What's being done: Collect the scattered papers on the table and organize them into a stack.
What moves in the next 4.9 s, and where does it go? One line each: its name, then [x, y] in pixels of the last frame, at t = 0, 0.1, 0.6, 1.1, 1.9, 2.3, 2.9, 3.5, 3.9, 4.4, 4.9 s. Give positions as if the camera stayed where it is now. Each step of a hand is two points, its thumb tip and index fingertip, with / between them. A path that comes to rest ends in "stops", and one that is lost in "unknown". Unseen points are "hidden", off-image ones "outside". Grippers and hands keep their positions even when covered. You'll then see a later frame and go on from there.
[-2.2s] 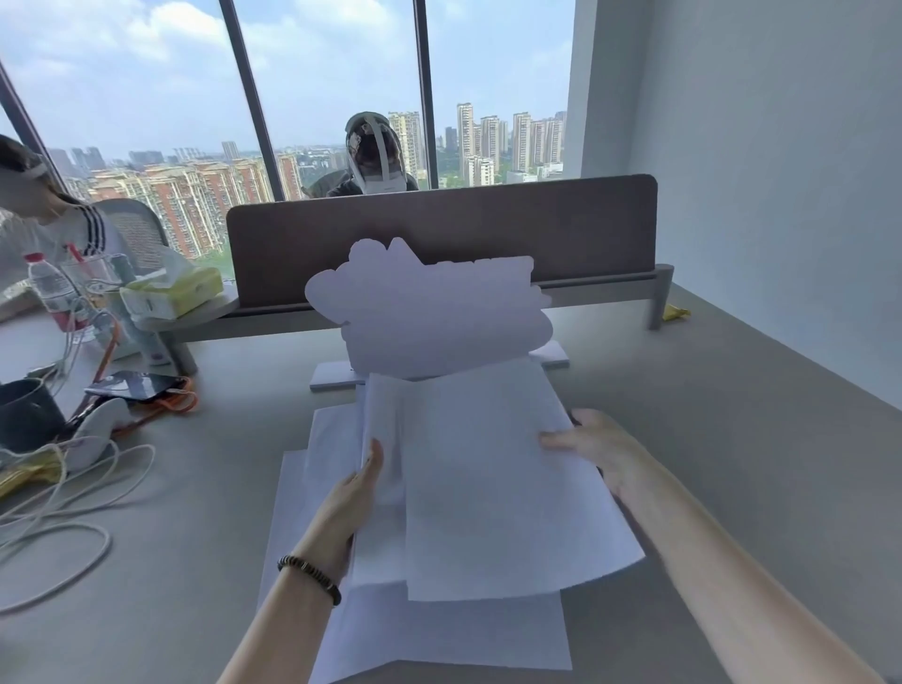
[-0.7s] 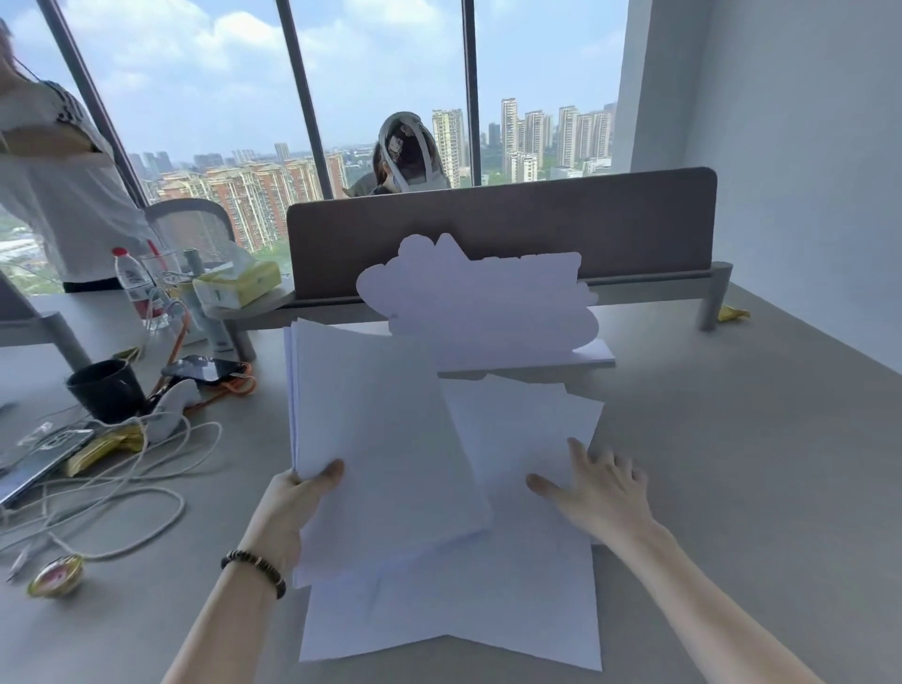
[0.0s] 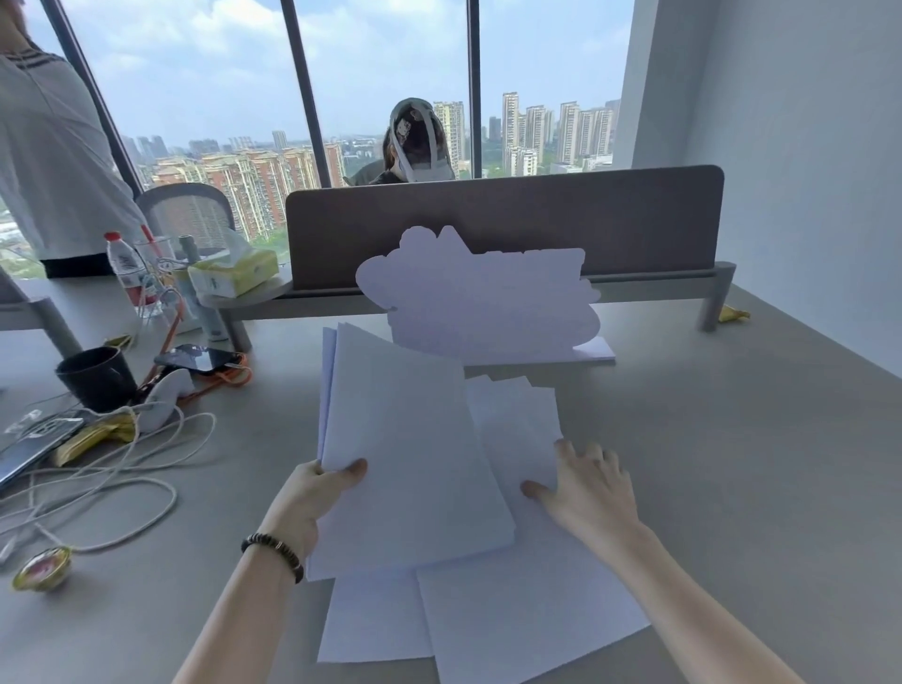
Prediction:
stack of white paper: [409, 454] [410, 459] [395, 462] [432, 469] [445, 476] [463, 482] [475, 490] [482, 489] [484, 424] [496, 338] [504, 362]
loose white paper sheets: [514, 543] [518, 544] [525, 536] [543, 541] [563, 529] [571, 528] hidden hidden hidden hidden hidden
left hand: [369, 466]/[366, 468] [369, 470]/[365, 472] [353, 472]/[350, 474] [389, 477]/[385, 477] [402, 479]/[398, 476] [411, 483]/[408, 479] [412, 475]/[406, 483] [428, 474]/[402, 471] [434, 428]/[438, 419] [445, 404]/[453, 393] [457, 387]/[459, 374]
right hand: [525, 481]/[561, 451] [526, 484]/[554, 452] [550, 490]/[551, 485] [538, 467]/[537, 472] [559, 484]/[549, 474] [562, 447]/[560, 474] [526, 469]/[532, 462] [532, 483]/[536, 450] [554, 432]/[553, 393] [580, 400]/[585, 358] [591, 368]/[602, 354]

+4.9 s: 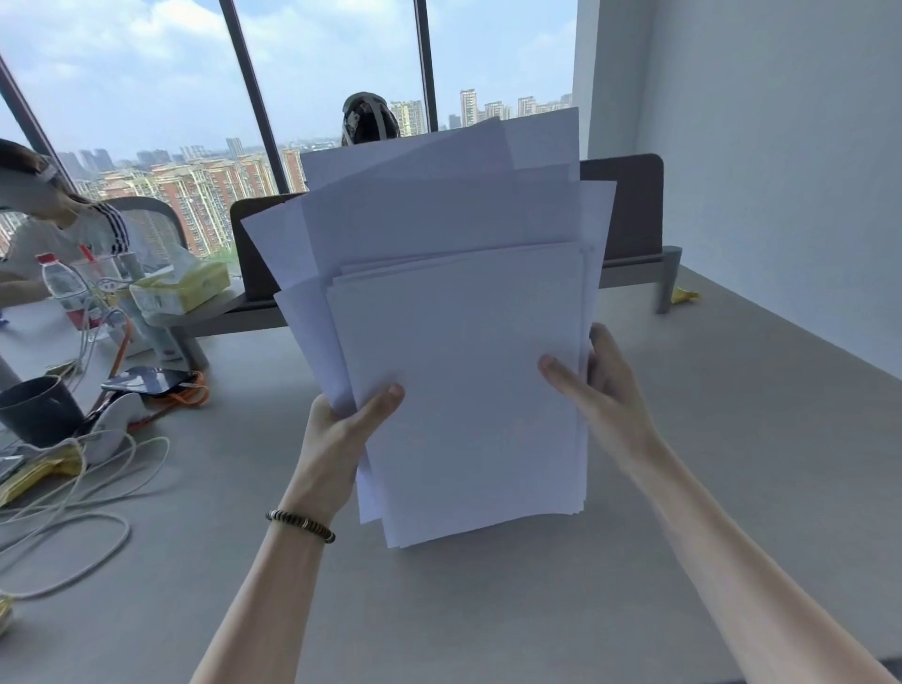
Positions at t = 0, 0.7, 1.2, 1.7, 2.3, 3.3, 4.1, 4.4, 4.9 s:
stack of white paper: [454, 360] [461, 376] [460, 372] [463, 378] [471, 386] [476, 391] [467, 377] [473, 396] [478, 430]
left hand: [407, 389]/[409, 375] [409, 419]/[419, 401] [399, 387]/[391, 363] [405, 399]/[411, 376] [419, 415]/[422, 398] [409, 402]/[395, 370] [447, 441]/[442, 426] [443, 438]/[444, 442] [364, 418]/[427, 433]
right hand: [539, 359]/[549, 344] [547, 379]/[550, 349] [547, 369]/[553, 354] [554, 373]/[561, 359] [559, 380]/[553, 354] [564, 362]/[551, 335] [522, 407]/[529, 400] [539, 403]/[525, 413] [531, 425]/[526, 406]

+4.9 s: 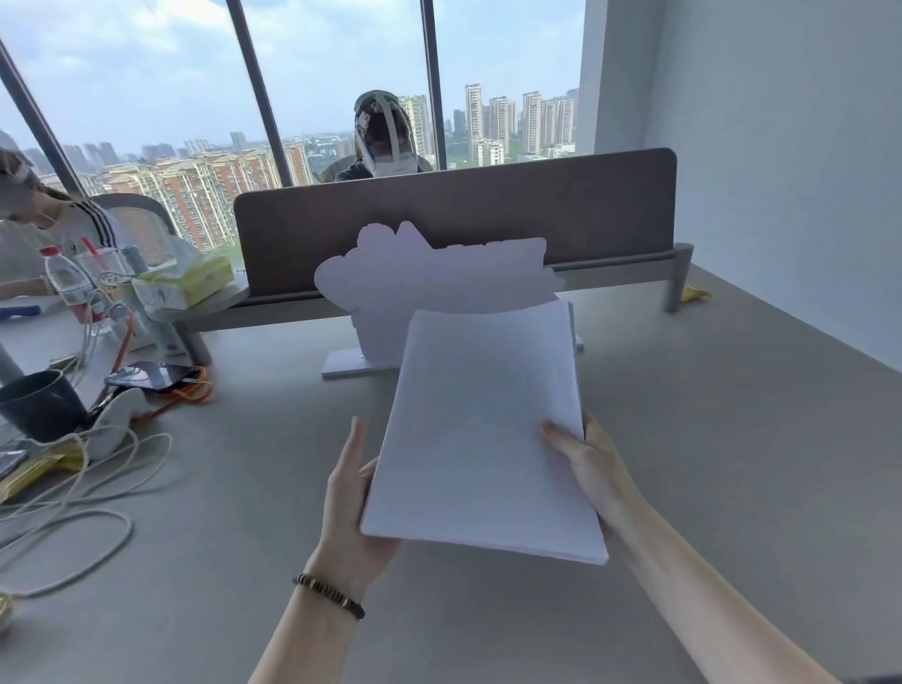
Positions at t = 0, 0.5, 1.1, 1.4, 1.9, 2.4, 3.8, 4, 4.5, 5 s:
stack of white paper: [486, 430] [486, 386] [455, 395] [463, 396] [469, 415] [462, 413] [439, 375] [438, 373] [471, 371] [467, 372]
left hand: [369, 417]/[434, 433] [451, 430]/[448, 413] [374, 433]/[382, 420] [377, 431]/[385, 420] [399, 445]/[399, 432] [391, 432]/[392, 426] [412, 406]/[419, 393] [406, 399]/[417, 393] [442, 414]/[440, 413] [437, 418]/[437, 419]
right hand: [540, 426]/[534, 406] [529, 405]/[538, 381] [562, 374]/[554, 360] [567, 386]/[564, 362] [552, 387]/[550, 395] [535, 412]/[532, 407] [598, 356]/[573, 356] [538, 368]/[532, 354] [533, 374]/[531, 357] [537, 381]/[529, 367]

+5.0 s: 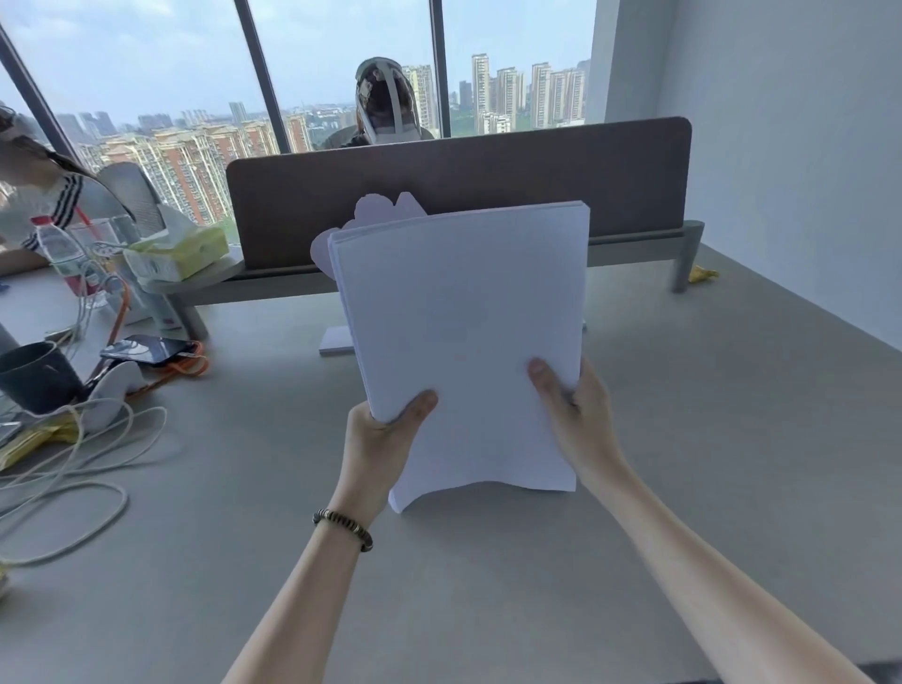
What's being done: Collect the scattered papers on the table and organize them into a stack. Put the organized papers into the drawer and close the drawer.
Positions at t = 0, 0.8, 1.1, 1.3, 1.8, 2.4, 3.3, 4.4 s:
stack of white paper: [465, 348] [472, 402] [473, 391] [479, 374] [473, 363] [460, 373] [380, 432] outside
left hand: [433, 395]/[433, 396] [415, 389]/[434, 397] [335, 368]/[416, 386] [323, 405]/[408, 380] [429, 399]/[424, 381] [377, 401]/[383, 393] [272, 433]/[295, 434] outside
right hand: [537, 359]/[529, 344] [530, 375]/[521, 352] [534, 371]/[528, 352] [543, 363]/[541, 342] [574, 347]/[567, 331] [575, 349]/[560, 332] [484, 377]/[476, 377] outside

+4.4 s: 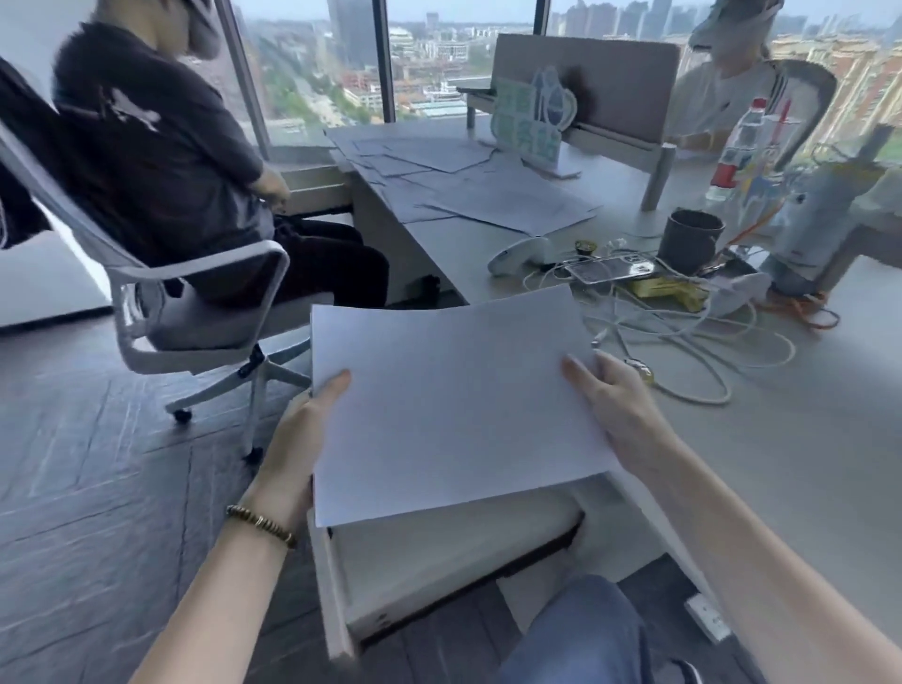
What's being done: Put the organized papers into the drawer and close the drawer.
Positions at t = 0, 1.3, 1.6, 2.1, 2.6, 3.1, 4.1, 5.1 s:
stack of white paper: [454, 406] [424, 477] [434, 489] [432, 495] [426, 495] [459, 479] [459, 479] hidden
beige desk drawer: [451, 543] [451, 543] [451, 543] [451, 543] [451, 543] [435, 511] [456, 493] [475, 427]
left hand: [351, 374]/[373, 376] [329, 443]/[363, 451] [353, 451]/[381, 460] [351, 446]/[340, 470] [355, 437]/[351, 440] [341, 462]/[295, 455] [419, 408]/[440, 416] [472, 383]/[507, 394]
right hand: [563, 359]/[555, 368] [487, 427]/[478, 444] [492, 419]/[480, 436] [495, 418]/[495, 438] [472, 420]/[477, 433] [521, 401]/[505, 393] [529, 387]/[522, 360] [542, 371]/[526, 364]

